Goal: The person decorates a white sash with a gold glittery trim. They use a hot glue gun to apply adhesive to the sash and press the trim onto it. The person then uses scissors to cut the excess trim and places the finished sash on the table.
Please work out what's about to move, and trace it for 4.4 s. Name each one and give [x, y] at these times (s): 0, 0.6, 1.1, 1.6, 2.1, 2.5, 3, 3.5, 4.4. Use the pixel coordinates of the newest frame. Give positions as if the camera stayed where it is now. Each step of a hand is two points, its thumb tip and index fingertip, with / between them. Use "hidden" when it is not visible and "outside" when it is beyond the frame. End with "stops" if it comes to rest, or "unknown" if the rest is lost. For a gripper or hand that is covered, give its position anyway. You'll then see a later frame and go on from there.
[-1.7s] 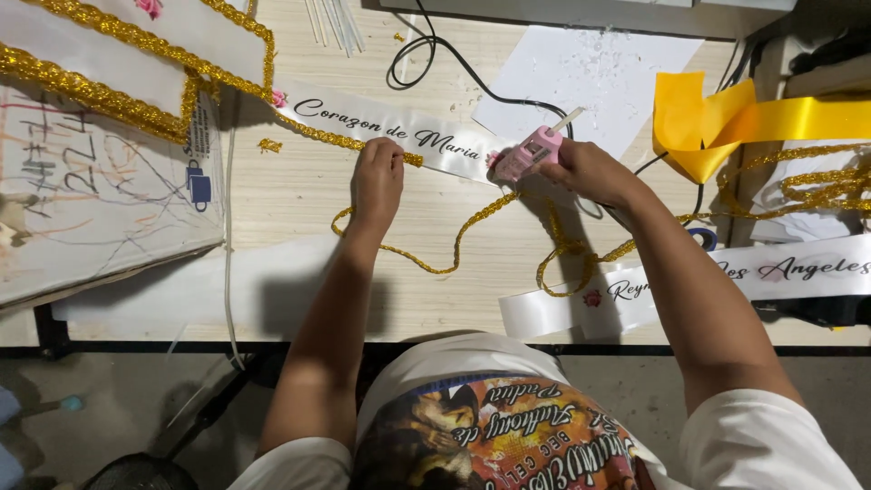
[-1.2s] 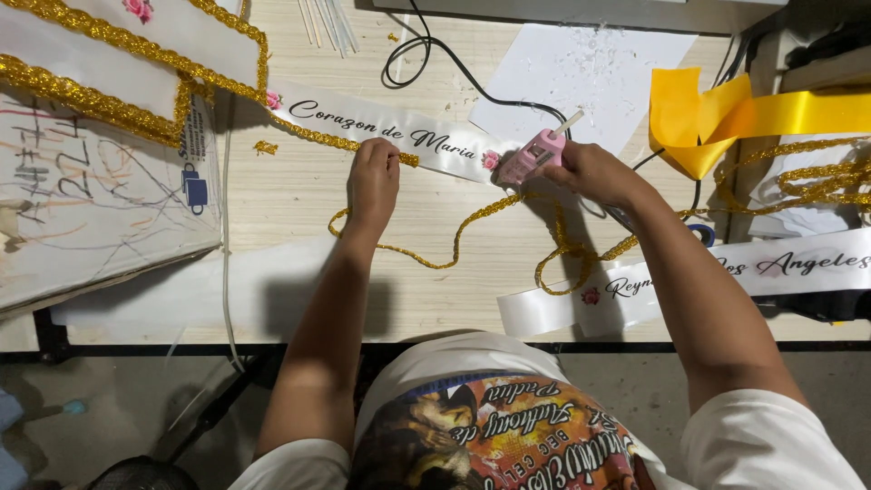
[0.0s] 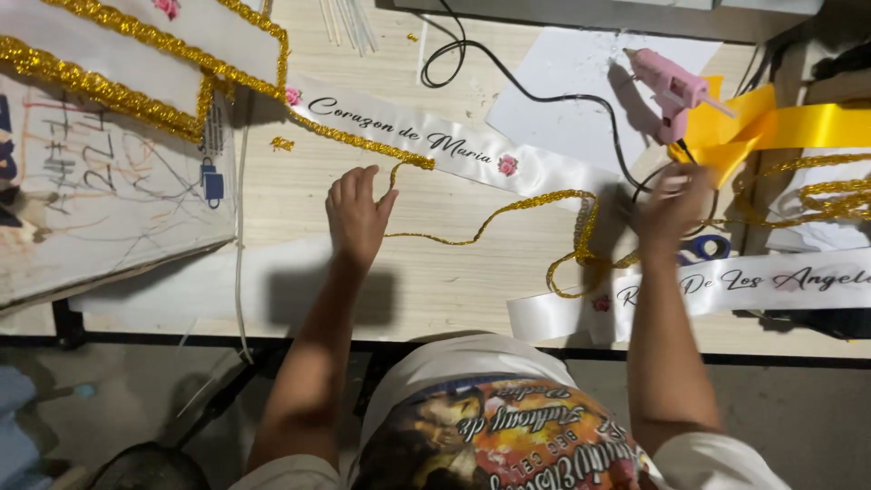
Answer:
gold glittery trim: [480, 229] [460, 209] [446, 238] [464, 196] [487, 194] [497, 191] [495, 188] [495, 187] [489, 185]
left hand: [395, 194]/[374, 167] [407, 210]/[407, 197] [438, 215]/[441, 202] [437, 195]/[433, 187] [430, 191]/[440, 166] [430, 191]/[441, 169] [430, 191]/[440, 169] [438, 192]/[447, 165] [426, 178]/[423, 150]
right hand: [654, 174]/[675, 165] [488, 280]/[482, 275] [456, 236]/[453, 255] [468, 203]/[465, 212] [512, 206]/[505, 213] [530, 201]/[530, 212] [526, 196]/[536, 205] [525, 195]/[534, 197] [511, 213]/[500, 183]

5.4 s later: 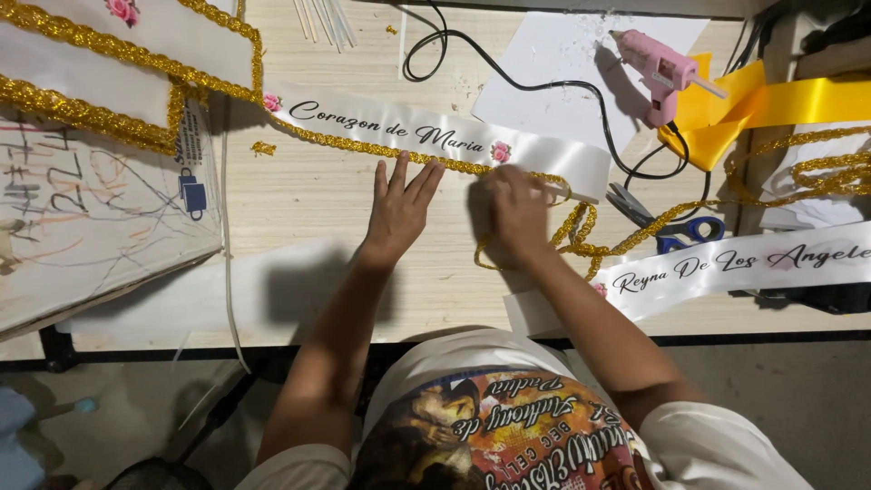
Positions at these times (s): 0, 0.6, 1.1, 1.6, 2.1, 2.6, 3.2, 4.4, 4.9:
white "Corazon de Maria" sash: [410, 133] [411, 133] [413, 135] [413, 136] [411, 135] [412, 133] [417, 141] [426, 140] [426, 141]
left hand: [419, 192]/[438, 163] [421, 190]/[437, 164] [423, 192]/[438, 166] [441, 192]/[449, 165] [455, 197]/[458, 165] [452, 190]/[450, 159] [411, 183]/[409, 159] [431, 196]/[443, 172] [431, 196]/[442, 174]
right hand: [499, 194]/[495, 180] [483, 211]/[481, 183] [503, 210]/[498, 180] [496, 202]/[494, 174] [492, 199]/[480, 168] [499, 199]/[489, 165] [519, 199]/[509, 185] [479, 200]/[482, 192] [493, 192]/[495, 189]

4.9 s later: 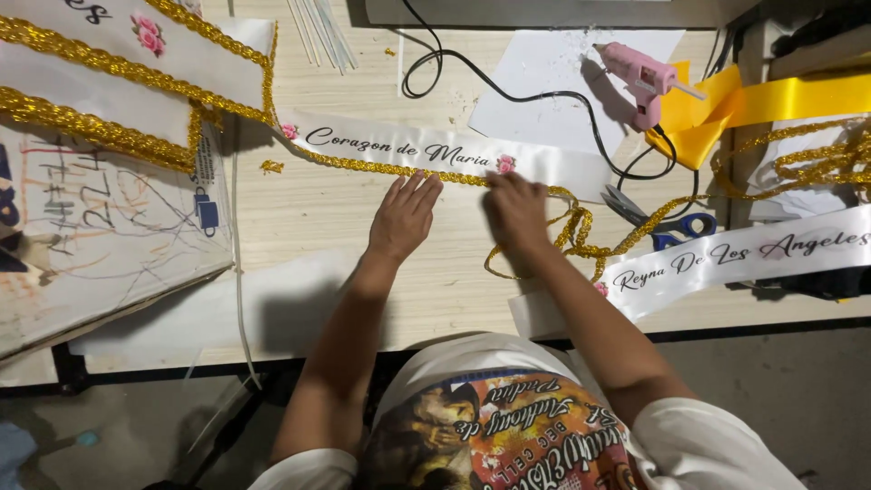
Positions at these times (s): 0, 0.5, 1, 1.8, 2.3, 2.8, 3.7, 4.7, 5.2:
pink hot glue gun: [638, 73] [638, 73] [638, 73] [638, 73] [638, 73] [638, 73] [639, 80] [622, 89] [530, 151]
white "Corazon de Maria" sash: [422, 151] [415, 155] [414, 155] [380, 133] [372, 133] [376, 134] stops
gold glittery trim: [479, 181] [478, 190] [477, 191] [446, 167] [450, 165] [456, 175] [470, 176] stops
left hand: [428, 204]/[438, 182] [402, 174]/[390, 170] [302, 145]/[284, 135] [237, 90]/[228, 79] [427, 186]/[423, 191] [447, 174]/[453, 173] [463, 182]/[465, 173] stops
right hand: [487, 198]/[490, 195] [540, 216]/[544, 208] [553, 216]/[557, 200] [529, 194]/[533, 178] [497, 191]/[489, 181] [498, 229]/[501, 220] [626, 109]/[644, 92] [624, 125]/[627, 114] [536, 177]/[539, 161]

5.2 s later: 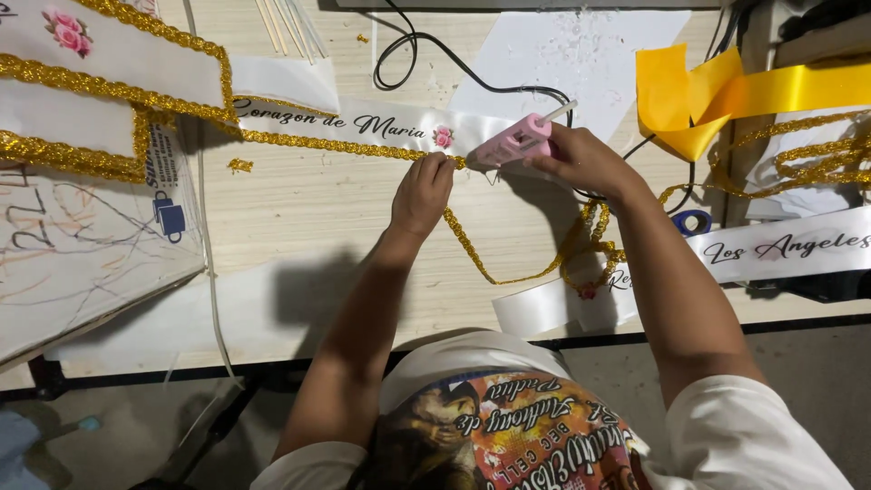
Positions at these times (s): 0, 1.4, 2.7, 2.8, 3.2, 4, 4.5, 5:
pink hot glue gun: [514, 142] [513, 146] [574, 151] [577, 151] [590, 151] [618, 143] [627, 62] [626, 65]
right hand: [528, 164]/[533, 145] [528, 167]/[538, 149] [594, 171]/[589, 149] [597, 171]/[591, 150] [608, 169]/[602, 152] [640, 166]/[633, 146] [618, 87]/[626, 74] [507, 185]/[505, 186]

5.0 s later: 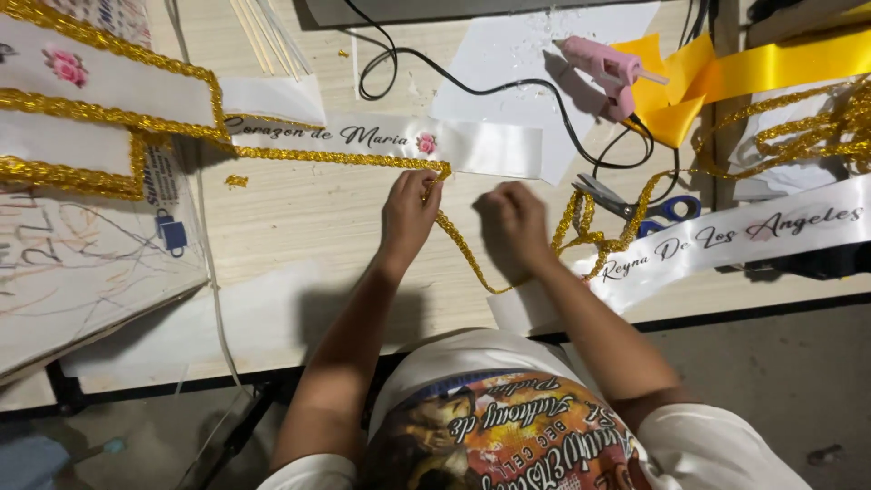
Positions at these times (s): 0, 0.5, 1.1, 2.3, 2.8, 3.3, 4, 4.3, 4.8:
gold glittery trim: [441, 170] [450, 172] [471, 179] [480, 175] stops
left hand: [440, 184]/[434, 175] [436, 182]/[436, 166] [442, 192]/[450, 173] [437, 191]/[462, 167] stops
right hand: [496, 195]/[495, 196] [448, 195]/[453, 195] [522, 195]/[524, 192] [542, 176]/[549, 175] [537, 191]/[533, 175] [539, 204]/[531, 176] [516, 192]/[514, 177] [467, 207]/[472, 179] [502, 209]/[505, 180]

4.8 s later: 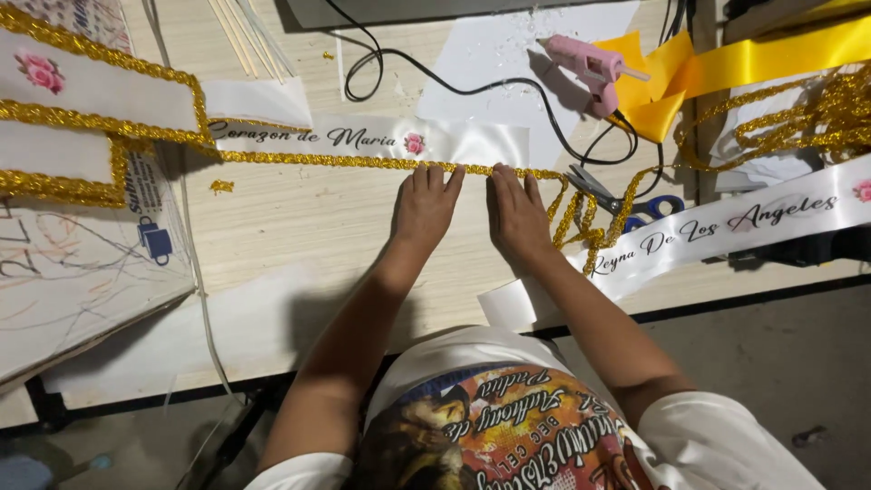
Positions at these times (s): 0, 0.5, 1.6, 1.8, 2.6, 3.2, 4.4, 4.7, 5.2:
white "Corazon de Maria" sash: [335, 137] [335, 138] [333, 139] [333, 139] [337, 138] [339, 135] [354, 136] [359, 137] [355, 130]
gold glittery trim: [474, 170] [476, 170] [472, 171] [471, 171] [476, 171] [480, 169] [488, 172] [491, 170] [495, 161]
left hand: [442, 189]/[458, 164] [442, 189]/[459, 163] [439, 194]/[450, 167] [439, 195]/[449, 167] [432, 197]/[451, 170] [447, 194]/[450, 167] [453, 199]/[460, 173] [437, 195]/[434, 179] [481, 167]/[488, 169]
right hand: [496, 201]/[499, 172] [519, 207]/[515, 175] [468, 204]/[469, 180] [461, 201]/[462, 177] [528, 208]/[527, 177] [531, 194]/[532, 172] [539, 176]/[541, 159] [540, 176]/[544, 162] [545, 175]/[554, 164]

